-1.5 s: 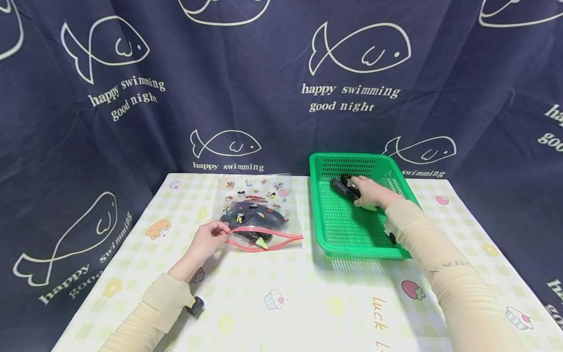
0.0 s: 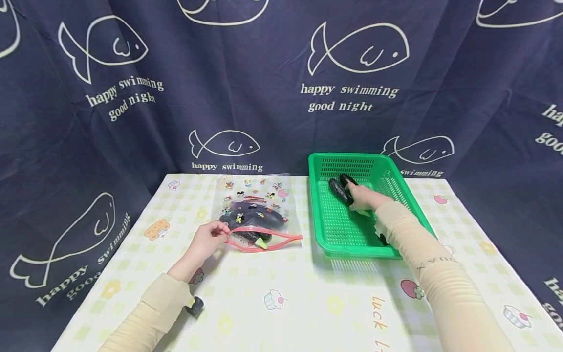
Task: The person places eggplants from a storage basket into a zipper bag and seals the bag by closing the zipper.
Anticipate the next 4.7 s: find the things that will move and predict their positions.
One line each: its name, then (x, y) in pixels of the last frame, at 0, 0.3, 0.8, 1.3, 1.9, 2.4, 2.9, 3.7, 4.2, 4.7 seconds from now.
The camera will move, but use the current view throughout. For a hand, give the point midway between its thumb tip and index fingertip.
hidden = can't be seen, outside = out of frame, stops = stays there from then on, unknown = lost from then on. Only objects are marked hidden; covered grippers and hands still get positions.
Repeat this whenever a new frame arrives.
dark eggplant with green stem: (347, 197) (347, 197) (346, 201) (345, 202) (347, 202) (349, 198) (351, 196) (344, 193) (334, 195) (322, 200)
right hand: (353, 198) (352, 198) (355, 205) (353, 207) (355, 206) (357, 202) (358, 200) (350, 196) (340, 195) (328, 202)

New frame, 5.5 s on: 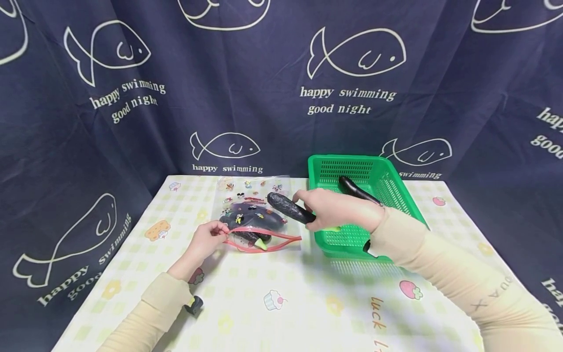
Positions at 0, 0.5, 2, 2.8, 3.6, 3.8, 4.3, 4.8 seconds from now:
dark eggplant with green stem: (299, 212) (288, 224) (269, 248) (265, 252) (262, 250) (262, 249) stops
right hand: (306, 215) (294, 227) (280, 251) (274, 253) (270, 254) (270, 252) (268, 248) (268, 246)

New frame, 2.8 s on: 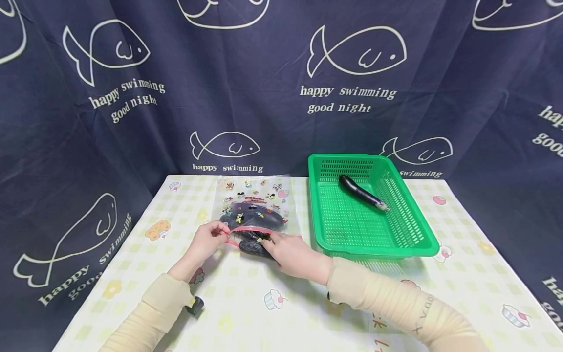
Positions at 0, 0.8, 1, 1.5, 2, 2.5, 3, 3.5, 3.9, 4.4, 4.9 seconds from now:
dark eggplant with green stem: (265, 251) (262, 250) (262, 248) (261, 246) (260, 244) (259, 244) stops

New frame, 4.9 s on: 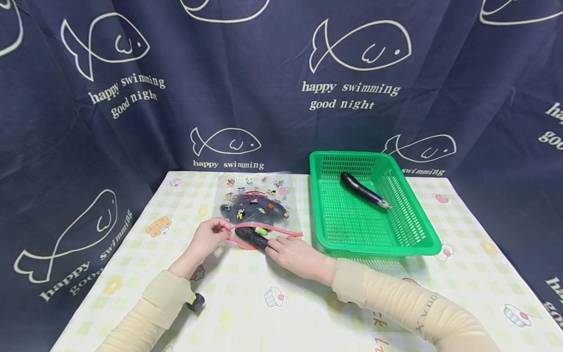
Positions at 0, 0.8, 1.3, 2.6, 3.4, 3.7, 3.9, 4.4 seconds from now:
dark eggplant with green stem: (257, 240) (252, 236) (252, 236) (252, 236) (247, 234) (243, 231) (242, 230) (238, 226)
right hand: (277, 253) (270, 250) (269, 248) (280, 250) (269, 250) (265, 247) (263, 246) (259, 245)

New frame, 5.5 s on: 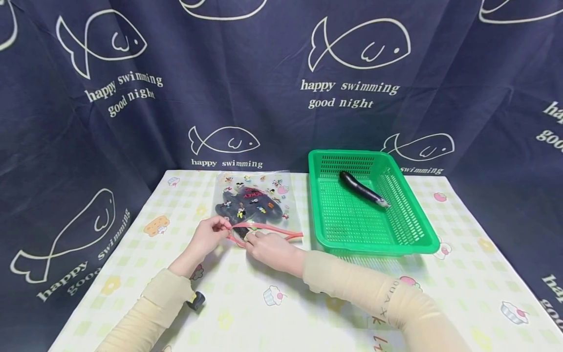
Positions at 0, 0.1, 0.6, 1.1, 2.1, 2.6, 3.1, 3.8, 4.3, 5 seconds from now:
right hand: (256, 247) (258, 249) (269, 249) (284, 242) (312, 215) (319, 200) (330, 190) (339, 182) (349, 180) (360, 187)

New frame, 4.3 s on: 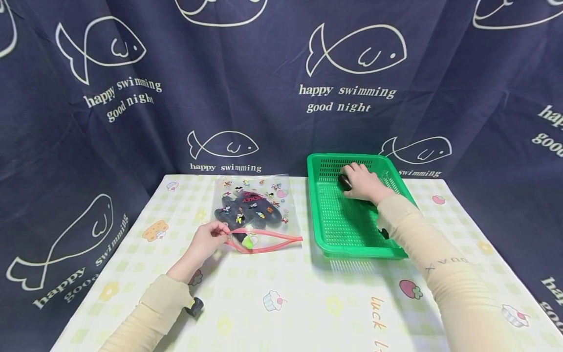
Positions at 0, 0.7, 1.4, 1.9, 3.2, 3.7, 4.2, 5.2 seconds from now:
glossy purple eggplant: (360, 193) (361, 193) (361, 193) (360, 193) (364, 197) (365, 196) (367, 192) (367, 184)
right hand: (348, 183) (359, 190) (364, 191) (364, 194) (366, 196) (367, 194) (369, 190) (365, 180)

